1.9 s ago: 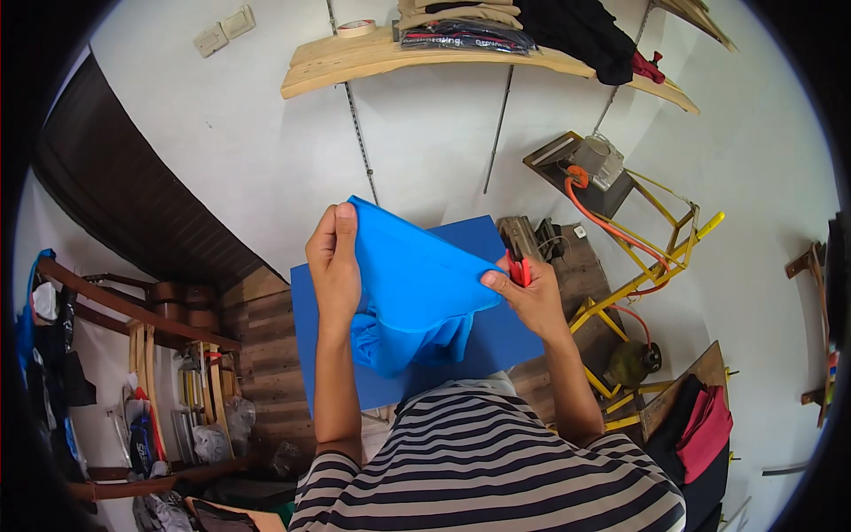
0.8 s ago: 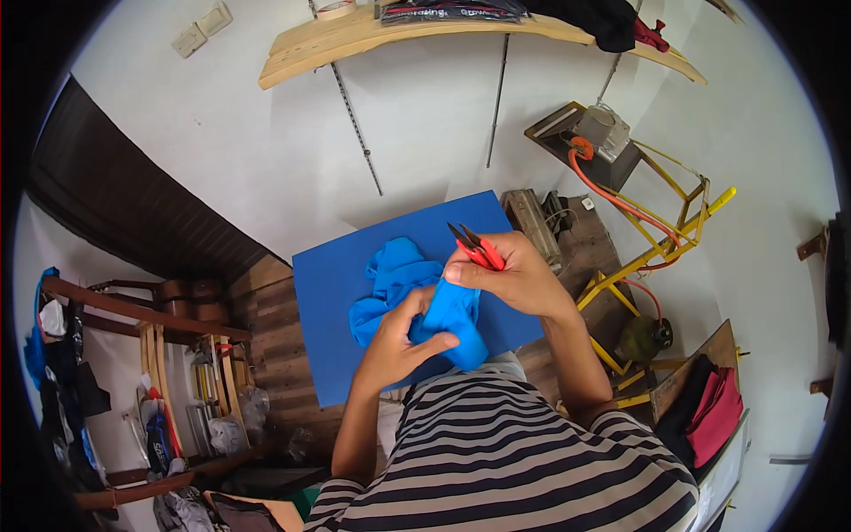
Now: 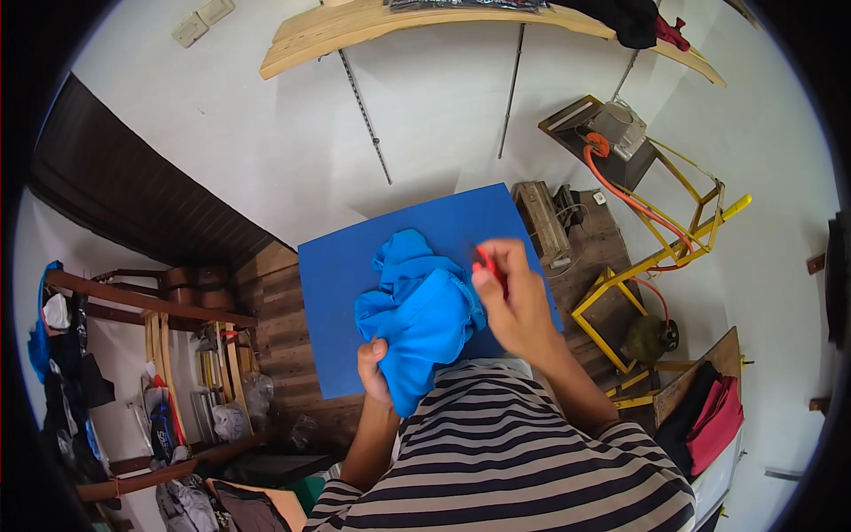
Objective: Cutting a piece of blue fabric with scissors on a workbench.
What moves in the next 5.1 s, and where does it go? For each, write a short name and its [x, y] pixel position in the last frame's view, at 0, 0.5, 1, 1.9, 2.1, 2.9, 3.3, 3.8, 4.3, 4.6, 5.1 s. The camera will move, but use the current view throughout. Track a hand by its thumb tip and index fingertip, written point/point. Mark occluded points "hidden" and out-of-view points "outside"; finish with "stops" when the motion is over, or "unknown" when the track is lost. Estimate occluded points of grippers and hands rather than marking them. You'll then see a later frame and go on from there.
red-handled thread snips: [484, 261] [475, 304] [477, 303] [467, 307] [484, 277] [470, 286] [468, 290] [467, 295] [466, 305] [467, 309] [516, 250]
left hand: [374, 342]/[406, 306] [386, 346]/[419, 310] [385, 347]/[420, 319] [380, 340]/[416, 307] [383, 342]/[421, 312] [383, 338]/[412, 307] [388, 341]/[417, 304] [391, 342]/[419, 306] [399, 343]/[427, 308] [405, 340]/[432, 303] [419, 336]/[440, 306]
right hand: [480, 269]/[486, 249] [461, 317]/[482, 293] [463, 309]/[480, 293] [449, 317]/[466, 292] [468, 289]/[471, 272] [453, 296]/[473, 280] [455, 296]/[475, 285] [454, 302]/[474, 290] [452, 314]/[472, 296] [456, 316]/[472, 298] [493, 262]/[498, 272]

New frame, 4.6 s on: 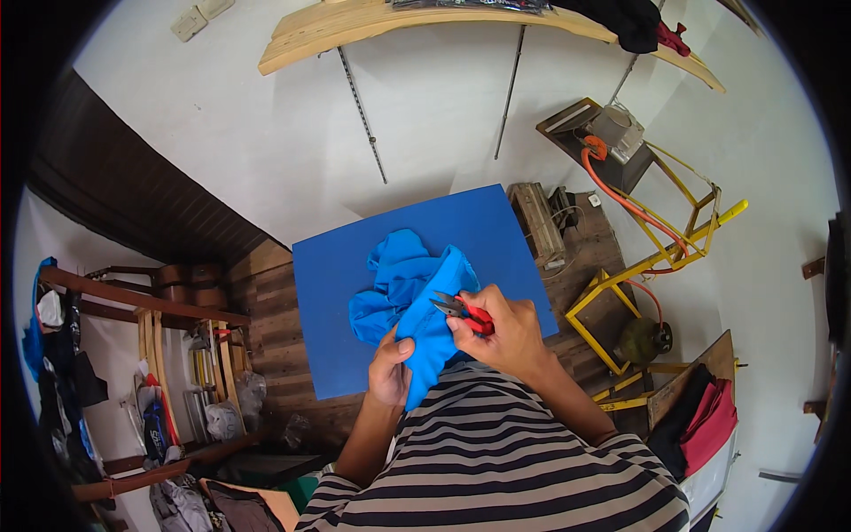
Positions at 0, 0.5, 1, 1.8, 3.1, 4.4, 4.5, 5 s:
blue fabric garment: [411, 306] [427, 306] [428, 302] [421, 301] [413, 300] stops
red-handled thread snips: [464, 311] [514, 253] [493, 236] [475, 301] [471, 289] [473, 281] [471, 288] [464, 307]
left hand: [402, 342]/[428, 305] [416, 338]/[437, 308] [414, 347]/[437, 337] [419, 340]/[439, 310] [404, 344]/[429, 311] [400, 338]/[431, 306] [401, 335]/[429, 304] [405, 344]/[433, 310]
right hand: [454, 318]/[470, 300] [491, 264]/[496, 275] [474, 239]/[477, 245] [467, 309]/[482, 292] [460, 293]/[474, 286] [462, 287]/[479, 277] [461, 292]/[477, 281] [453, 312]/[469, 298]

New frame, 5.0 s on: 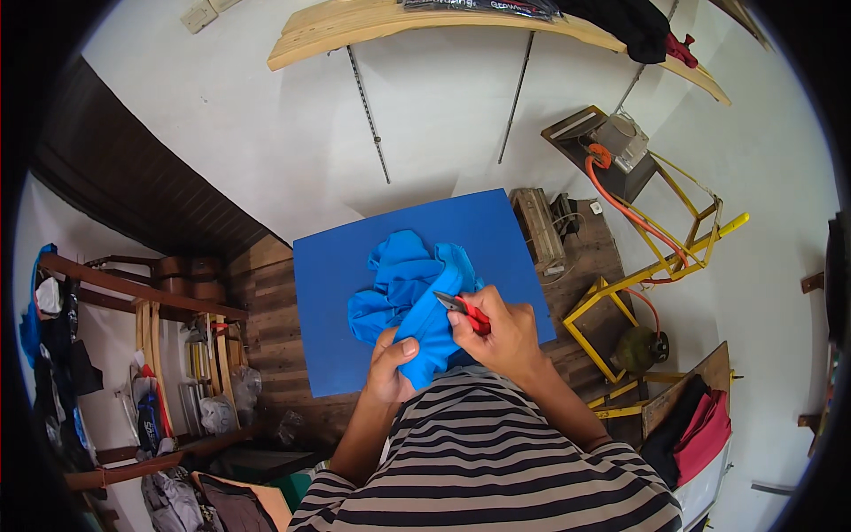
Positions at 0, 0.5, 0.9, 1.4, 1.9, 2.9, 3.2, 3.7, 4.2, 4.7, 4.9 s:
blue fabric garment: [412, 298] [416, 304] [418, 315] [413, 311] [409, 306] [404, 295] [405, 293] [391, 299] [389, 298] [392, 308] [413, 310]
red-handled thread snips: [464, 310] [465, 333] [499, 284] [482, 283] [468, 306] [465, 324] [466, 329] [473, 325] [482, 301] [495, 241] [498, 261]
left hand: [404, 345]/[433, 313] [413, 353]/[440, 336] [413, 359]/[439, 338] [395, 341]/[417, 302] [416, 342]/[434, 302] [435, 339]/[448, 294] [438, 341]/[451, 298] [456, 330]/[465, 291] [462, 313]/[468, 289] [439, 302]/[449, 287] [414, 297]/[422, 288]
right hand: [453, 315]/[470, 301] [452, 342]/[468, 319] [470, 296]/[476, 305] [471, 287]/[484, 268] [459, 317]/[478, 299] [456, 330]/[471, 316] [457, 337]/[472, 321] [463, 338]/[480, 315] [461, 307]/[470, 292] [481, 246]/[481, 249] [480, 278]/[486, 273]

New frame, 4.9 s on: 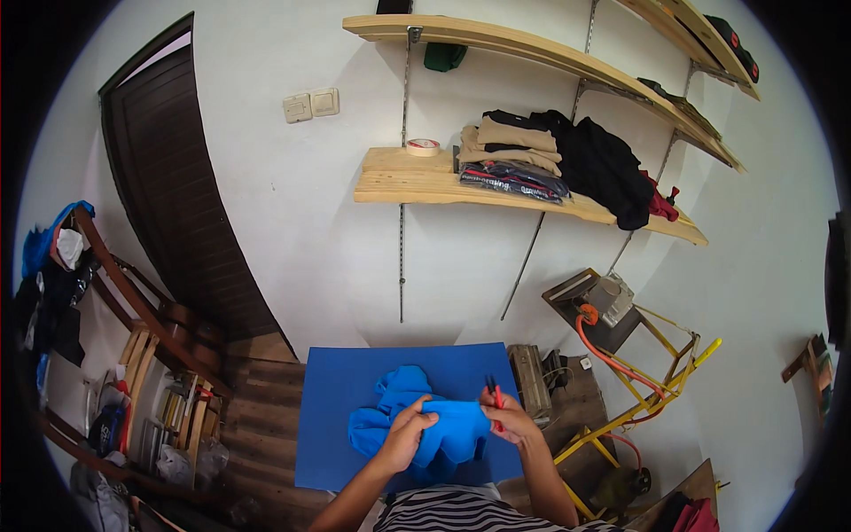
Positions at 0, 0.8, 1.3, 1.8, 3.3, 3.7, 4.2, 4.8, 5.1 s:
blue fabric garment: [423, 423] [443, 412] [420, 421] [436, 428] [424, 418] [417, 414] [412, 409] [405, 413] [422, 425]
red-handled thread snips: [496, 395] [557, 416] [448, 447] [496, 409] [474, 425] [458, 425] [438, 438] [500, 439] [543, 425]
left hand: [430, 410]/[436, 405] [420, 342]/[419, 337] [416, 375]/[430, 357] [470, 391]/[481, 388] [470, 365]/[470, 368] [454, 353]/[452, 352] [437, 343]/[434, 340] [450, 348]/[451, 345] [516, 392]/[511, 378]
right hand: [480, 407]/[485, 404] [516, 429]/[544, 420] [424, 467]/[442, 435] [481, 417]/[503, 401] [467, 431]/[483, 419] [451, 431]/[469, 420] [434, 445]/[448, 431] [462, 456]/[480, 421] [517, 418]/[519, 408]

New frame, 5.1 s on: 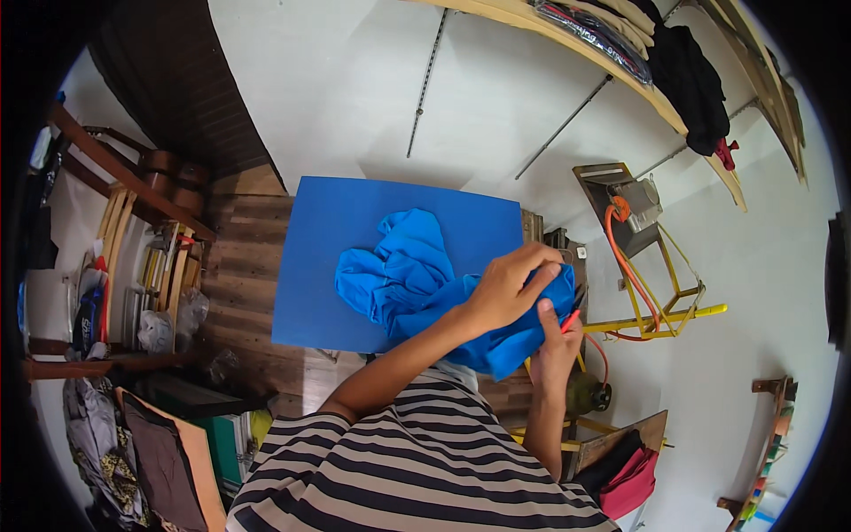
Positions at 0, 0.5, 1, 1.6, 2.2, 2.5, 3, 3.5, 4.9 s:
blue fabric garment: [432, 286] [503, 301] [558, 252] [475, 268] [478, 266] [476, 267] [448, 274] [459, 265] [528, 278]
red-handled thread snips: [570, 321] [718, 341] [727, 412] [623, 280] [658, 320] [648, 325] [574, 299] [521, 295] [698, 245]
left hand: [558, 273]/[556, 255] [459, 294]/[470, 270] [465, 93]/[478, 67] [461, 324]/[464, 298] [343, 267]/[344, 263] [323, 250]/[324, 255] [349, 272]/[340, 274] [390, 233]/[393, 235] [466, 323]/[455, 286]
right hand: [546, 303]/[546, 290] [705, 336]/[698, 305] [776, 386]/[801, 347] [633, 252]/[619, 254] [672, 299]/[659, 296] [665, 306]/[653, 303] [563, 283]/[557, 292] [496, 288]/[509, 290] [685, 239]/[669, 235]

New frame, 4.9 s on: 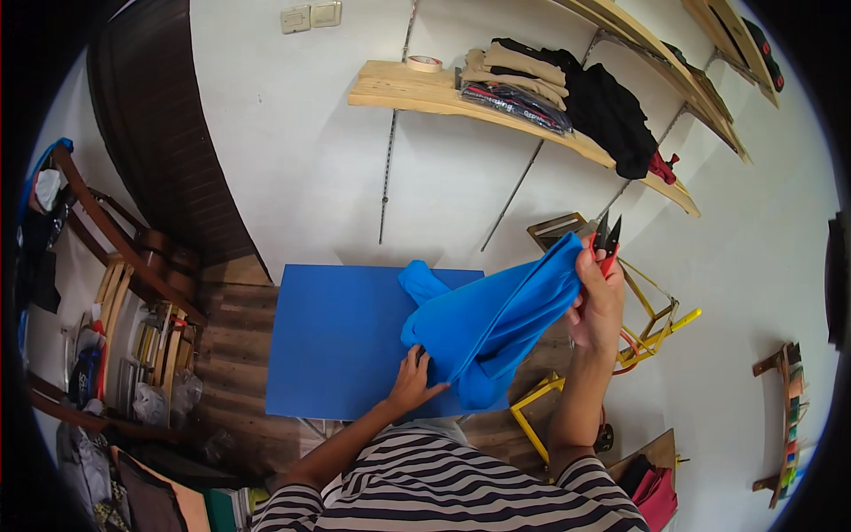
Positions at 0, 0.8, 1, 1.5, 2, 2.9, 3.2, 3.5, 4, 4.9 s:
blue fabric garment: [481, 326] [430, 341] [429, 347] [437, 333] [431, 324] [425, 321] [432, 318] [452, 314] [484, 307] [485, 304]
red-handled thread snips: [602, 250] [470, 300] [454, 309] [484, 353] [449, 362] [450, 363] [454, 356] [474, 356] [498, 344] [514, 337]
left hand: [444, 382]/[429, 350] [348, 317]/[347, 311] [428, 325]/[424, 337] [430, 324]/[427, 343] [428, 323]/[414, 350] [420, 319]/[410, 345] [428, 318]/[420, 345] [449, 316]/[440, 343] [482, 312]/[469, 338] [492, 304]/[486, 330]
right hand: [586, 249]/[577, 252] [457, 303]/[464, 322] [439, 319]/[448, 335] [469, 360]/[482, 351] [435, 371]/[457, 359] [435, 371]/[457, 360] [440, 365]/[463, 358] [460, 363]/[483, 355] [487, 352]/[506, 351] [504, 343]/[521, 335]

